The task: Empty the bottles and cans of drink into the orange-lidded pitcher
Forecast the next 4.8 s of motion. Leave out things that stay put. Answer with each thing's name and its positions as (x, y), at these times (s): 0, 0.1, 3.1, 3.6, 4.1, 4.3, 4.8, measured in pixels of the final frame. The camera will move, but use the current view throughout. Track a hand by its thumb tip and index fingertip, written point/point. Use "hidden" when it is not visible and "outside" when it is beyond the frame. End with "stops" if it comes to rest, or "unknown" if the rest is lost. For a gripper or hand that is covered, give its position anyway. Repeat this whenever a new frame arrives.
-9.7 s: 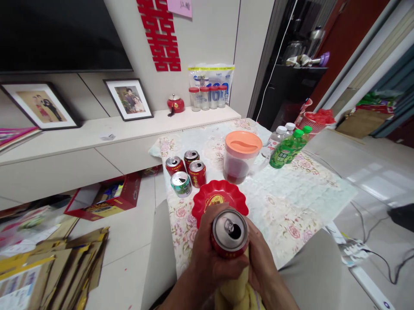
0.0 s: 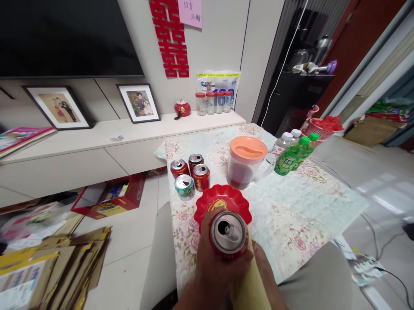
red drink can: (228, 239) (228, 239) (310, 170) stops
yellow cloth: (250, 284) (251, 283) hidden hidden (196, 255) stops
right hand: (243, 237)/(223, 232) (243, 238)/(223, 231) (305, 172)/(311, 168) (302, 171)/(307, 169) (308, 190)/(326, 187) (306, 193)/(327, 191) (305, 191)/(316, 185)

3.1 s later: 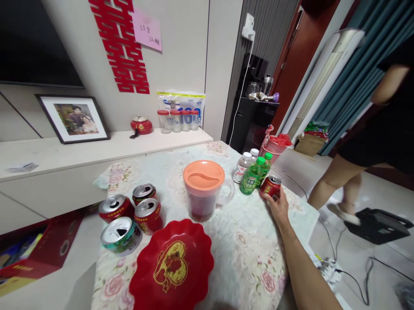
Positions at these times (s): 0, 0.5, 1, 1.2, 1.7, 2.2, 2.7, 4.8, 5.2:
dark drink can: (146, 196) (146, 196) (146, 196) (146, 196) (146, 194) (142, 171) (156, 241) (173, 256) (175, 254)
clear pitcher with orange lid: (204, 189) (204, 189) (204, 189) (204, 189) (204, 189) (204, 189) (204, 189) (185, 280) (150, 297)
right hand: (267, 189)/(272, 184) (265, 189)/(269, 185) (271, 209)/(286, 202) (270, 212)/(287, 206) (269, 211)/(278, 202) (268, 209)/(274, 202) (270, 206)/(274, 205) (243, 229)/(247, 231) (221, 242)/(242, 250)

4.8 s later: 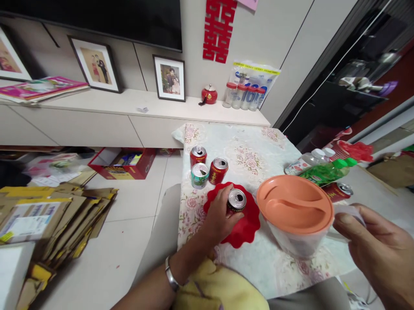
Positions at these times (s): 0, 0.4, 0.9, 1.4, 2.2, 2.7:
clear pitcher with orange lid: (296, 217) (277, 214) (266, 210) (264, 208) stops
right hand: (336, 212)/(330, 215) (314, 211)/(326, 226) (303, 204)/(317, 220) (300, 202)/(310, 211) (298, 205)/(307, 201) (296, 204)/(309, 203)

